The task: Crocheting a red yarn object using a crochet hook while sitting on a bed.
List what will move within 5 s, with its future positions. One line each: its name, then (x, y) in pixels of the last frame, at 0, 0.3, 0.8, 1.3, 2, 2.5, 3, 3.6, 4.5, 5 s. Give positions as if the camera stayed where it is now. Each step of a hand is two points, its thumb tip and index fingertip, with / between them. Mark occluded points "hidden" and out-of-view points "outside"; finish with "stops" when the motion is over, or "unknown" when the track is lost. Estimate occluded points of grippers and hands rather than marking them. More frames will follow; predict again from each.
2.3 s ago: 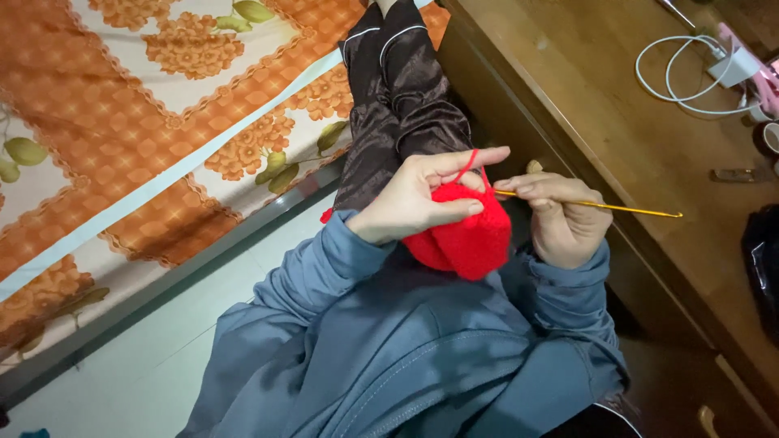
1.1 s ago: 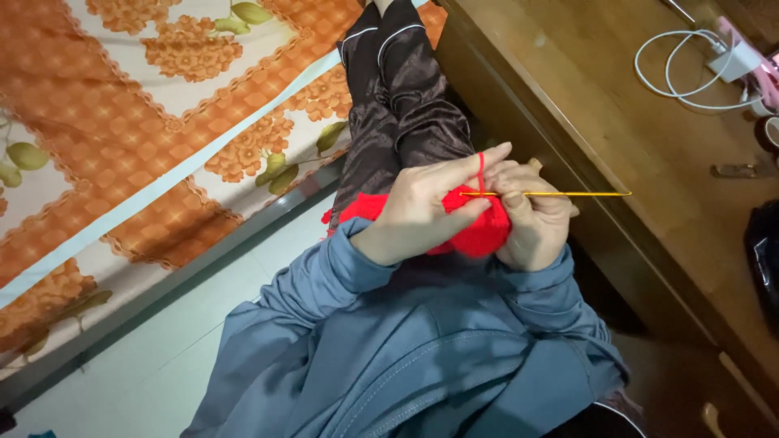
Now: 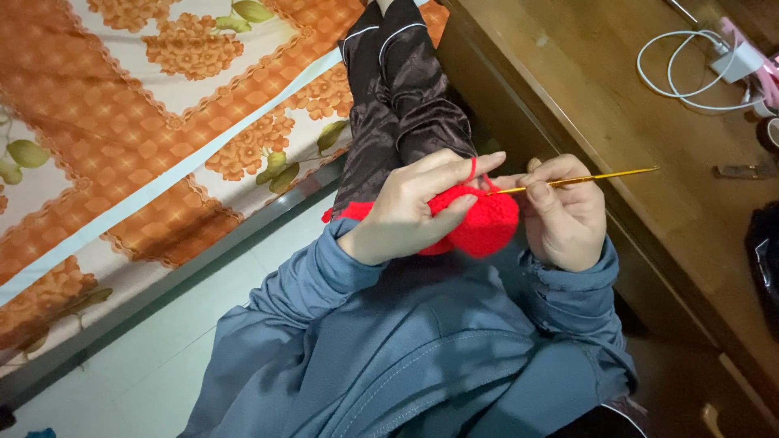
gold crochet hook: (573, 180) (581, 187) (568, 219) (580, 186) (586, 191) (567, 225) (574, 182) (580, 190) (535, 241) (580, 229)
left hand: (476, 197)/(496, 157) (475, 195)/(496, 156) (473, 190)/(501, 161) (478, 187)/(500, 149) (479, 190)/(500, 154) (477, 181)/(496, 157) (476, 187)/(497, 148) (477, 189)/(496, 154) (492, 192)/(494, 143) (480, 188)/(491, 147)
right hand: (532, 183)/(529, 183) (530, 185)/(529, 182) (502, 191)/(503, 185) (524, 184)/(523, 183) (524, 185)/(523, 186) (496, 190)/(498, 186) (516, 181)/(512, 184) (514, 190)/(511, 188) (493, 187)/(502, 198) (521, 206)/(519, 204)

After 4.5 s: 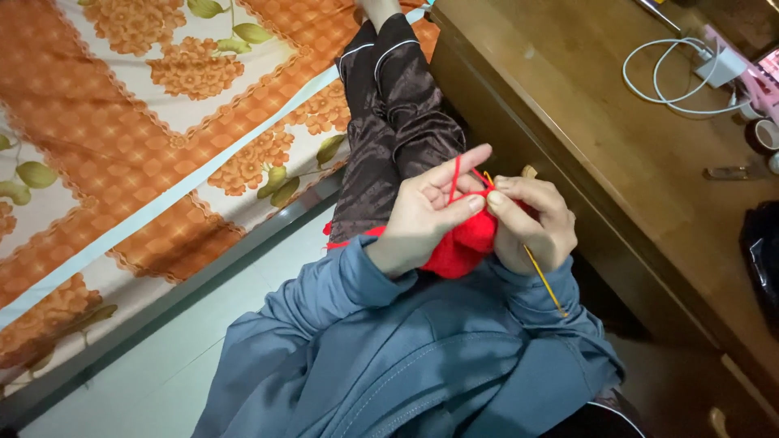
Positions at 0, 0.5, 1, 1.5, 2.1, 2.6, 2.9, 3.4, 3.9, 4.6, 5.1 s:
red crocheted yarn piece: (461, 242) (465, 234) (483, 228) (472, 243) (470, 221) (468, 218) (487, 198) (462, 218) (462, 233) (445, 249) (447, 240)
gold crochet hook: (526, 246) (569, 233) (546, 191) (552, 204) (547, 219) (542, 237) (542, 186) (534, 209) (544, 219) (570, 221) (567, 219)
left hand: (483, 200)/(484, 152) (472, 196)/(480, 156) (478, 192)/(495, 165) (481, 205)/(493, 170) (471, 197)/(492, 170) (465, 188)/(489, 160) (482, 194)/(494, 165) (481, 193)/(469, 127) (477, 209)/(479, 145) (463, 232)/(497, 178) (462, 221)/(488, 166)
right hand: (483, 194)/(493, 205) (511, 213)/(509, 210) (521, 187)/(511, 188) (502, 205)/(507, 196) (495, 197)/(488, 191) (488, 200)/(487, 197) (524, 172)/(520, 157) (496, 194)/(492, 187) (497, 199)/(494, 202) (522, 222)/(509, 225) (526, 211)/(514, 212)

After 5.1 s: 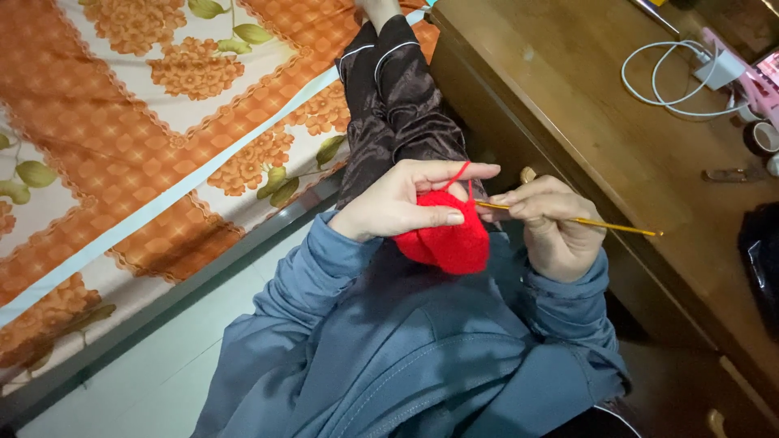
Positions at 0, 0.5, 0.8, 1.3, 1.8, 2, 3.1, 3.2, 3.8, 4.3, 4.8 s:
red crocheted yarn piece: (448, 240) (439, 244) (436, 243) (441, 240) (465, 240) (458, 242) (460, 240) (462, 238) (470, 229) (468, 232) (477, 230)
gold crochet hook: (567, 219) (565, 213) (556, 193) (554, 233) (540, 242) (557, 237) (571, 230) (566, 229) (542, 216) (545, 208) (554, 220)
left hand: (463, 221)/(489, 166) (457, 221)/(493, 174) (453, 222)/(494, 178) (457, 213)/(493, 166) (477, 221)/(486, 156) (465, 215)/(484, 152) (470, 212)/(489, 165) (480, 214)/(492, 156) (484, 206)/(486, 157) (481, 202)/(473, 145) (483, 203)/(479, 173)
right hand: (526, 210)/(515, 211) (531, 217)/(513, 218) (536, 195)/(516, 203) (510, 208)/(501, 213) (491, 216)/(492, 223) (511, 216)/(509, 223) (531, 221)/(525, 219) (533, 221)/(523, 218) (522, 210)/(514, 204) (539, 209)/(529, 202) (539, 215)/(529, 206)

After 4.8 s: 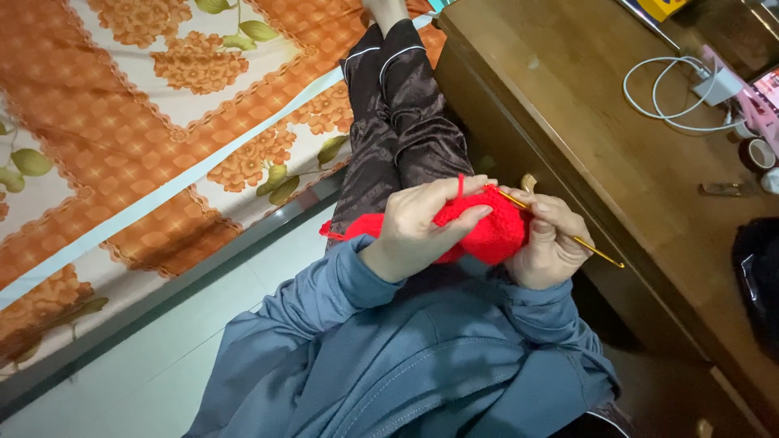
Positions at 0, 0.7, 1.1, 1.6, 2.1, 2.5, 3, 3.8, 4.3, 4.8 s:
red crocheted yarn piece: (482, 234) (477, 234) (477, 236) (479, 238) (479, 240) (477, 243) (474, 243) (465, 248) (467, 250) (476, 249)
gold crochet hook: (557, 226) (560, 225) (561, 225) (558, 226) (556, 223) (555, 225) (540, 224) (547, 219) (556, 220) (569, 225)
left hand: (490, 207)/(487, 178) (472, 193)/(484, 170) (467, 192)/(478, 186) (470, 196)/(475, 199) (468, 196)/(478, 194) (483, 215)/(476, 199) (481, 219)/(478, 193) (473, 219)/(473, 197) (472, 228)/(476, 201) (481, 227)/(486, 206)
right hand: (543, 221)/(533, 212) (547, 221)/(534, 214) (551, 220)/(536, 216) (552, 224)/(539, 223) (553, 222)/(541, 217) (541, 222)/(529, 217) (518, 219)/(506, 215) (525, 218)/(515, 218) (518, 219)/(508, 220) (535, 222)/(516, 221)

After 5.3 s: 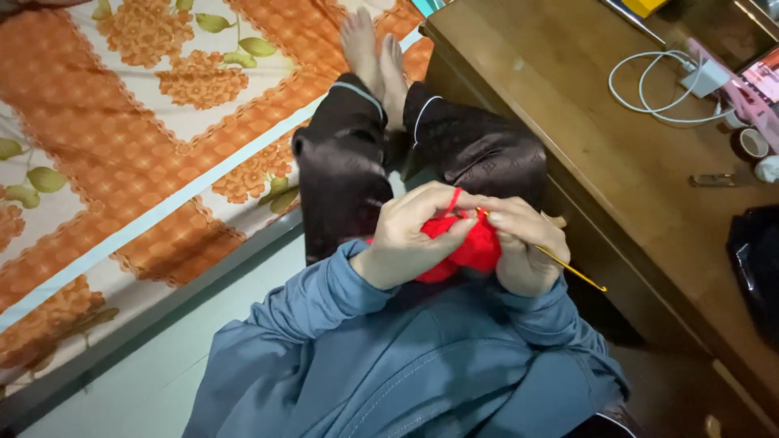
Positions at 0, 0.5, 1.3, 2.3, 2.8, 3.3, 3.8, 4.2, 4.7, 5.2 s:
red crocheted yarn piece: (465, 248) (466, 240) (479, 241) (475, 241) (484, 239) (483, 232) (474, 227) (465, 251) (464, 245) (478, 225)
gold crochet hook: (542, 251) (552, 235) (559, 243) (578, 230) (582, 256) (578, 239) (543, 265) (538, 265) (566, 271) (562, 215)
left hand: (476, 216)/(479, 203) (456, 199)/(462, 150) (486, 231)/(491, 157) (469, 230)/(498, 166) (476, 216)/(517, 192) (492, 206)/(509, 168) (499, 216)/(494, 143) (500, 232)/(493, 142) (486, 224)/(481, 129) (487, 213)/(488, 128)
right hand: (492, 227)/(484, 221) (523, 221)/(514, 214) (532, 227)/(524, 222) (544, 229)/(524, 222) (533, 231)/(515, 223) (524, 220)/(510, 212) (499, 230)/(496, 215) (502, 241)/(507, 231) (525, 250)/(514, 234) (552, 213)/(529, 208)

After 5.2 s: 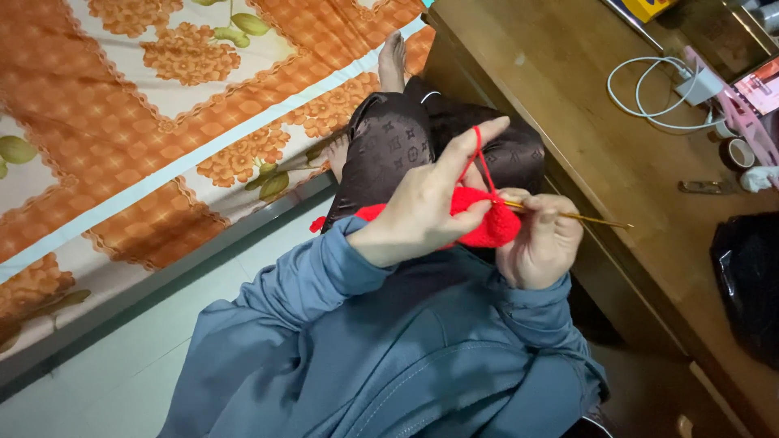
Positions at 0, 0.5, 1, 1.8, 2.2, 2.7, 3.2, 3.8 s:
red crocheted yarn piece: (481, 220) (490, 215) (486, 214) (465, 238) (451, 242) (475, 227) (480, 231) (425, 196)
gold crochet hook: (562, 214) (553, 235) (522, 164) (574, 229) (589, 229) (558, 206) (551, 202) (454, 151)
left hand: (490, 208)/(497, 121) (505, 203)/(515, 157) (493, 184)/(494, 145) (492, 206)/(489, 121) (481, 217)/(505, 144) (493, 209)/(515, 140) (509, 210)/(517, 144) (410, 139)/(406, 90)
right hand: (552, 212)/(529, 206) (515, 211)/(520, 200) (535, 175)/(532, 159) (533, 213)/(526, 207) (551, 219)/(530, 216) (543, 206)/(521, 206) (520, 198)/(508, 197) outside

